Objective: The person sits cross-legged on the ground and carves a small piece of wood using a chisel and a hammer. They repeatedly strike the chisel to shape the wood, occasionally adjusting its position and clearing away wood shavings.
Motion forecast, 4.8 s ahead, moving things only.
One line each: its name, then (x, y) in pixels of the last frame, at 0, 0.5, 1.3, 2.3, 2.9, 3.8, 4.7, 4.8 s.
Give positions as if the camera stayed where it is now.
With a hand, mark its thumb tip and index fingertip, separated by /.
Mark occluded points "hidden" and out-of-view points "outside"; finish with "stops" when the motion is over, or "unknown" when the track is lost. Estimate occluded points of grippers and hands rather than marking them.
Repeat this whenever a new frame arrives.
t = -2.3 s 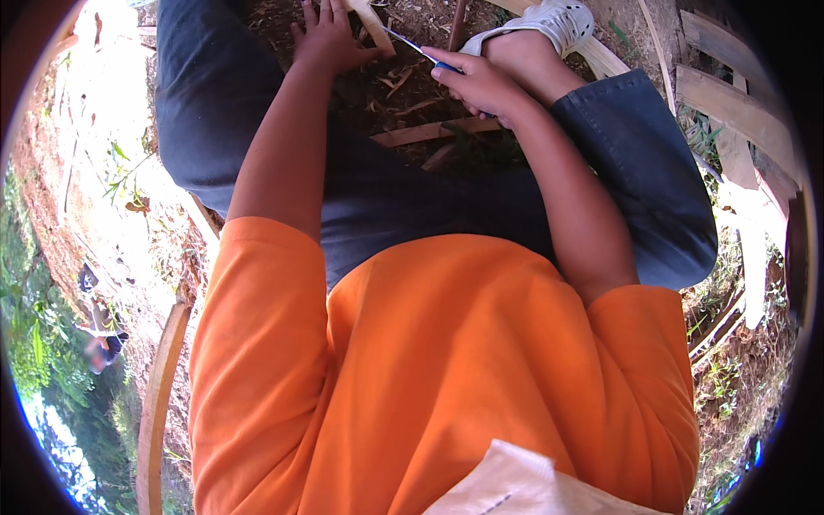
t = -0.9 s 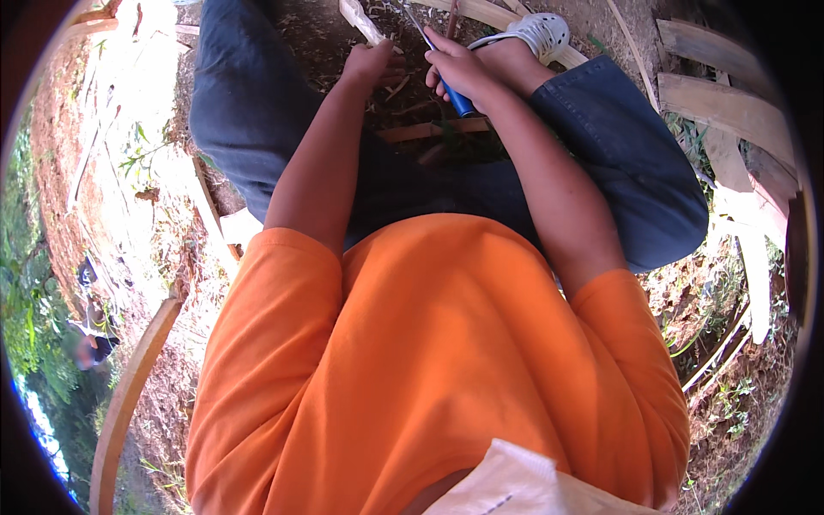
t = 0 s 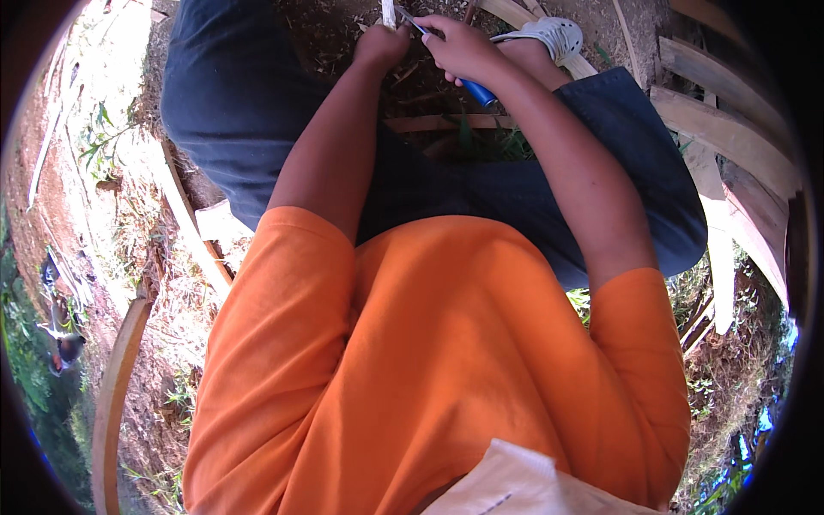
blue-handled chisel: (444, 59) (428, 64) (424, 66) (423, 71) (404, 68) (422, 63) (411, 63) (428, 54)
left hand: (406, 29)/(390, 42) (397, 26)/(381, 41) (399, 33)/(382, 43) (404, 32)/(384, 44) (388, 34)/(374, 40) (401, 34)/(383, 45) (396, 40)/(379, 46) (403, 31)/(383, 46)
right hand: (423, 35)/(414, 22) (408, 36)/(400, 23) (403, 44)/(395, 28) (405, 48)/(400, 38) (386, 41)/(384, 22) (398, 36)/(391, 35) (386, 31)/(385, 31) (401, 28)/(396, 31)

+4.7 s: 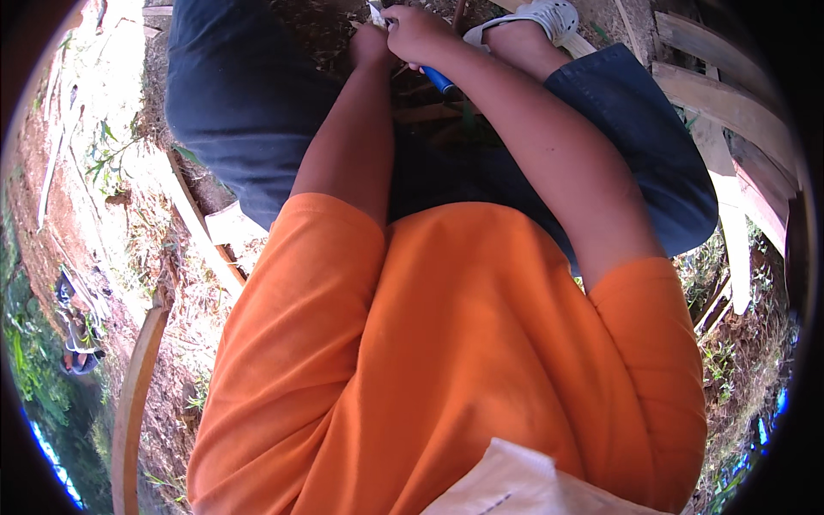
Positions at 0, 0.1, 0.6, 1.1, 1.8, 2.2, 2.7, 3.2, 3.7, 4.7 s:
small pale piece of wood: (376, 17) (382, 15) (384, 6) (384, 7) (388, 6) (392, 8) (392, 14) (391, 22) stops
blue-handled chisel: (415, 54) (430, 44) outside hidden hidden hidden hidden hidden hidden hidden
left hand: (398, 33)/(382, 40) (404, 23)/(386, 39) (394, 15)/(383, 36) (395, 18)/(384, 39) (400, 21)/(388, 39) (406, 25)/(387, 40) (408, 29)/(386, 40) (413, 35)/(381, 46) stops
right hand: (387, 23)/(386, 23) (402, 19)/(397, 23) outside outside outside outside outside outside outside outside

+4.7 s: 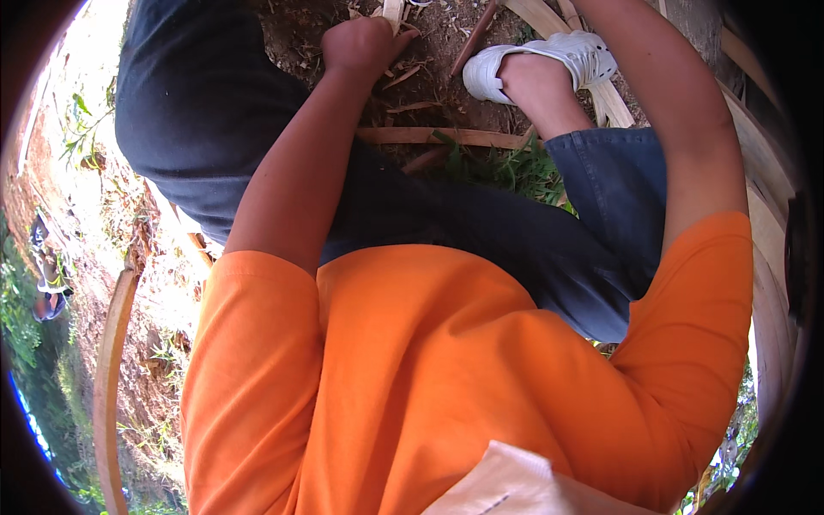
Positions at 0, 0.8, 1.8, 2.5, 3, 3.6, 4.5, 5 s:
small pale piece of wood: (391, 14) (388, 13) (383, 1) outside outside outside outside outside
blue-handled chisel: hidden hidden (596, 56) (482, 45) (436, 73) (437, 48) (418, 62) (402, 70)
left hand: (413, 35)/(375, 40) (411, 33)/(372, 39) outside (393, 35)/(360, 18) (393, 30)/(359, 9) (406, 35)/(366, 11) (400, 29)/(371, 14) (396, 12)/(363, 2)
right hand: outside outside (529, 9)/(511, 7) (463, 25)/(449, 14) (420, 50)/(409, 30) (413, 31)/(404, 37) (404, 47)/(396, 25) (390, 44)/(391, 31)

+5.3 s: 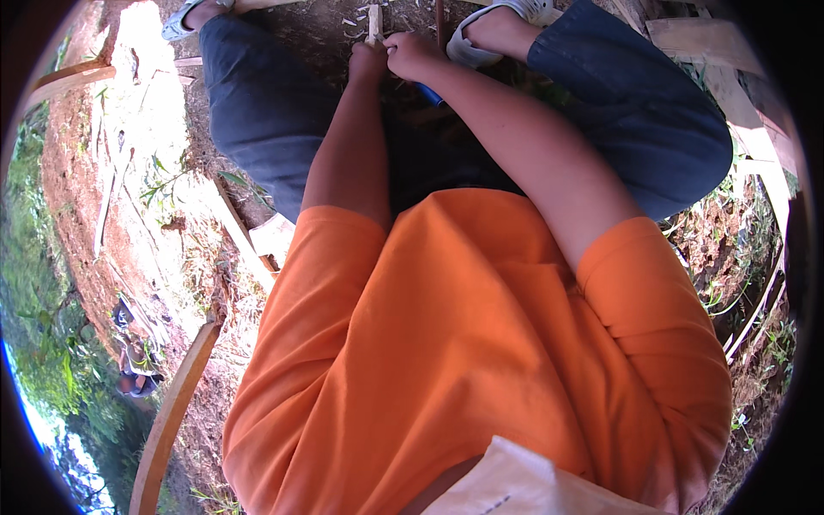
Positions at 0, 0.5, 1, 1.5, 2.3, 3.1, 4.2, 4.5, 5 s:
small pale piece of wood: (375, 28) (375, 30) (362, 30) (365, 30) (368, 39) (364, 35) (386, 24) (404, 33) (397, 35)
blue-handled chisel: (409, 73) (405, 81) (440, 45) (410, 60) hidden (431, 28) outside outside outside
left hand: (390, 48)/(362, 51) (385, 46)/(362, 50) (384, 46)/(360, 49) (383, 48)/(356, 50) (382, 51)/(358, 53) (383, 50)/(351, 52) (414, 38)/(399, 16) (406, 38)/(403, 17) (409, 21)/(375, 0)
right hand: (389, 55)/(384, 47) (384, 62)/(384, 54) (421, 36)/(415, 16) (393, 52)/(384, 40) outside outside outside outside outside

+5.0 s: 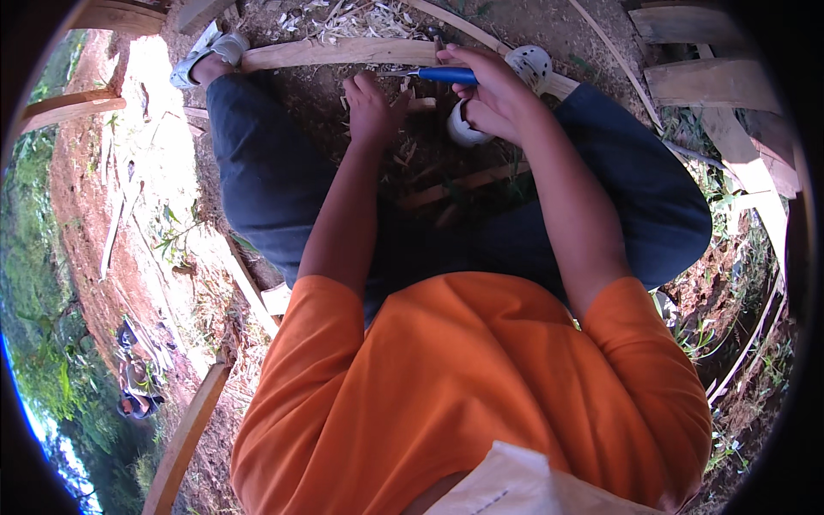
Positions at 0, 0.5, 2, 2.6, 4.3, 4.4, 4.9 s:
blue-handled chisel: (422, 73) (301, 49) (442, 93) (440, 100) (447, 89) (448, 99) (484, 90)
wooden-handled hammer: (439, 62) (440, 82) (499, 90) (500, 101) (495, 89) (496, 101) (548, 94)
left hand: (408, 96)/(375, 73) (338, 46)/(350, 47) (471, 94)/(464, 81) (468, 98)/(461, 86) (470, 93)/(459, 76) (473, 100)/(463, 83) (469, 97)/(439, 70)
right hand: (450, 48)/(439, 59) (433, 60)/(448, 58) (460, 73)/(478, 71) (465, 86)/(480, 77) (474, 77)/(479, 76) (475, 83)/(481, 81) (535, 71)/(541, 70)

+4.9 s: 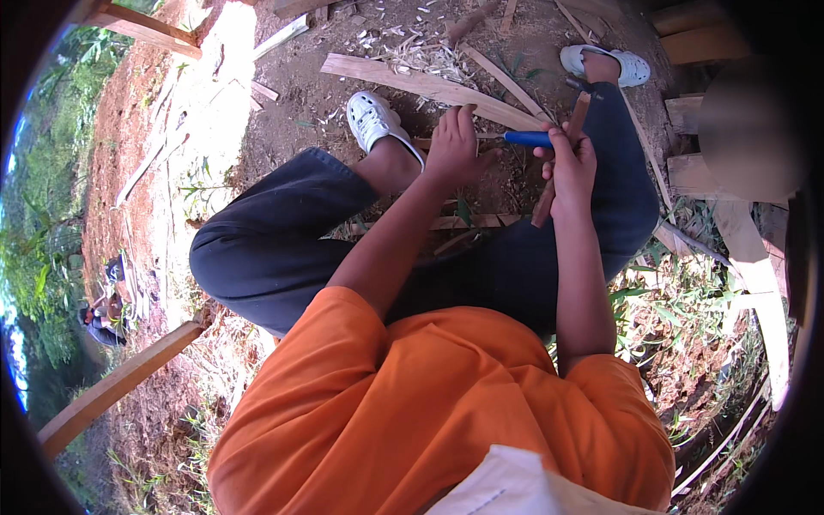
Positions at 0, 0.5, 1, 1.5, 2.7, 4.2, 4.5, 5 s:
small pale piece of wood: (426, 143) (443, 145) (440, 133) (419, 132) stops
blue-handled chisel: (507, 136) (535, 142) (516, 142) (476, 121) (469, 132) (481, 128) (466, 116) (455, 116)
wooden-handled hammer: (563, 152) (585, 160) (560, 154) (519, 114) (518, 131) (541, 135) (538, 135) (534, 143)
left hand: (496, 144)/(475, 113) (426, 145)/(432, 132) (419, 135)/(428, 127) (460, 139)/(455, 97) (500, 131)/(495, 118) (517, 131)/(506, 124) (505, 109)/(493, 108) (493, 92)/(477, 103)
right hand: (554, 128)/(561, 129) (577, 141)/(581, 134) (547, 140)/(549, 132) (502, 105)/(506, 95) (501, 118)/(503, 113) (526, 116)/(532, 117) (529, 111)/(527, 121) (528, 117)/(527, 129)

